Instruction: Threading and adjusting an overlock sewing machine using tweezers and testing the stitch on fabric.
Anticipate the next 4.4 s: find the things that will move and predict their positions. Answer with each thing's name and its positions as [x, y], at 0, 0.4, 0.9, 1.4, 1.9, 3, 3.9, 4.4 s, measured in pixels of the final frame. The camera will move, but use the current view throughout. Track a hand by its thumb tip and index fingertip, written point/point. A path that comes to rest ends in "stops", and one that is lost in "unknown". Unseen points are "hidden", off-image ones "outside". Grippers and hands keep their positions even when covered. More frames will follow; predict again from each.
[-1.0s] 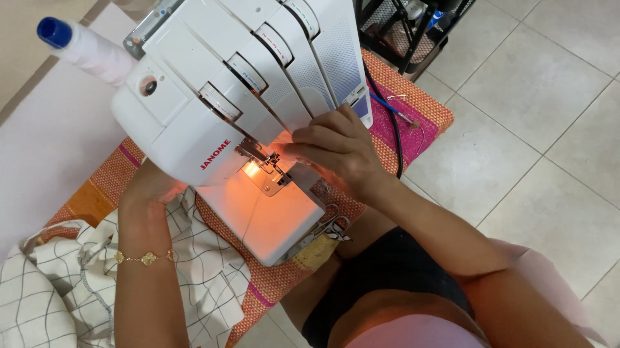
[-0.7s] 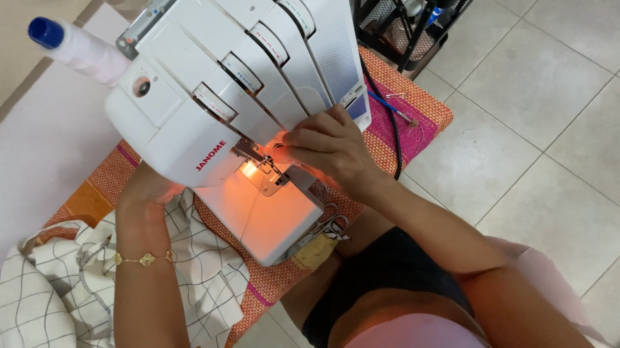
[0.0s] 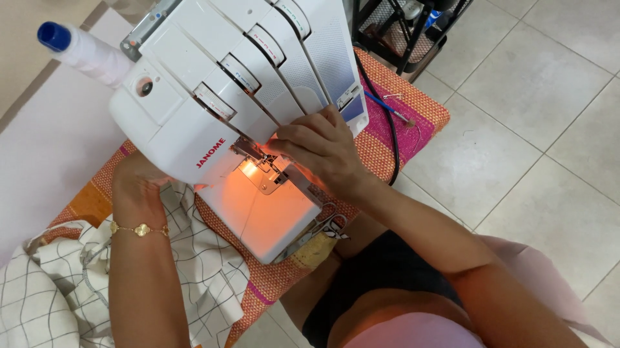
pale pink tweezers: hidden [345, 163] [344, 169] [310, 172] [349, 154] [320, 166] hidden hidden
left hand: [172, 132]/[154, 132] [155, 138]/[134, 144] [145, 128]/[131, 144] [135, 139]/[132, 134] [113, 145]/[109, 147] [208, 183]/[212, 153] [233, 184]/[230, 184] [242, 197]/[237, 182]
right hand: [271, 150]/[269, 145] [337, 163]/[335, 155] [339, 173]/[340, 163] [309, 175]/[311, 171] [345, 158]/[347, 154] [307, 168]/[301, 159] [283, 166]/[269, 158] [284, 170]/[276, 167]

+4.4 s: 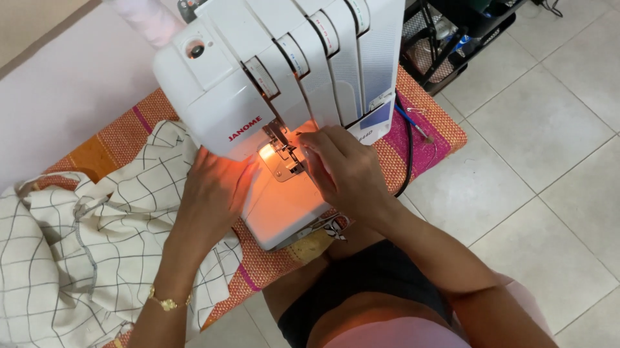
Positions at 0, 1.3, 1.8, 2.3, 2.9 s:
left hand: [255, 171]/[252, 155] [164, 233]/[147, 224] unknown
right hand: [306, 148]/[298, 145] [401, 157]/[397, 149] [485, 139]/[474, 125] [574, 136]/[560, 123] [457, 172]/[446, 158]

